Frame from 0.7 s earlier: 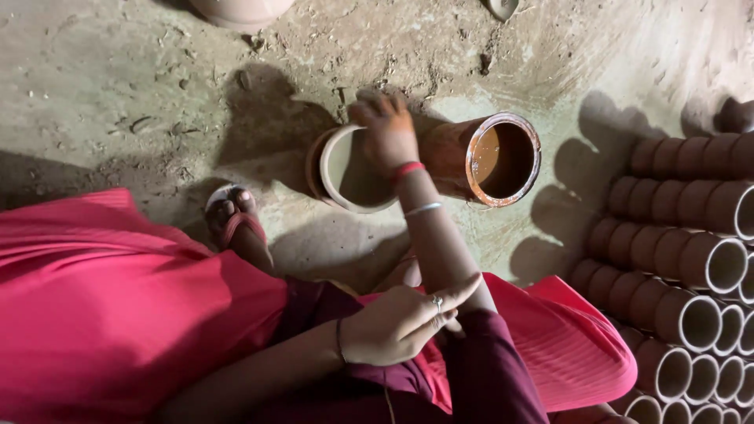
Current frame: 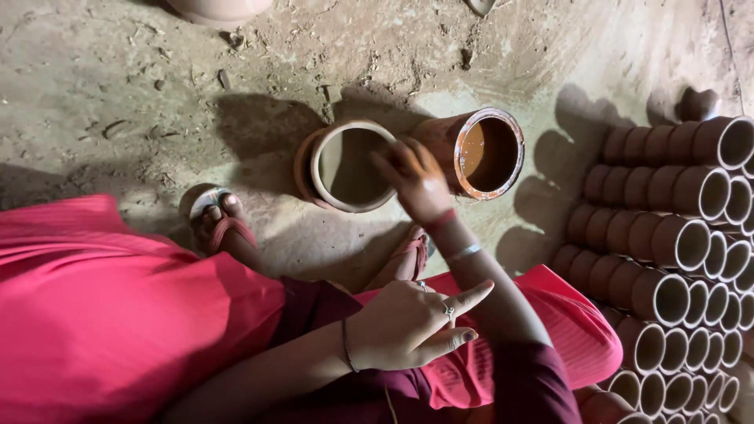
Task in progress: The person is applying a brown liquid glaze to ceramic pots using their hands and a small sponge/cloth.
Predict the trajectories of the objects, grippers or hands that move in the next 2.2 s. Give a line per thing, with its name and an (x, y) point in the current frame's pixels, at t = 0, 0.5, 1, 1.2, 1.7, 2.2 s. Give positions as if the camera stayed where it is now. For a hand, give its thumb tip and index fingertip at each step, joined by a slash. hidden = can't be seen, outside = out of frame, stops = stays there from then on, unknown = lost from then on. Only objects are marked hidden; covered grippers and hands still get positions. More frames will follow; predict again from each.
small glaze-soaked brown cloth: (394, 153) (403, 194) (356, 135) (338, 197) (412, 206) (408, 205)
left hand: (468, 340)/(487, 277) (459, 339)/(478, 295) (458, 338)/(480, 299) (461, 333)/(482, 296) (465, 347)/(486, 320) (472, 360)/(487, 333)
right hand: (384, 171)/(377, 153) (403, 207)/(384, 188) (348, 147)/(350, 123) (340, 213)/(325, 201) (421, 182)/(412, 193) (410, 180)/(401, 189)

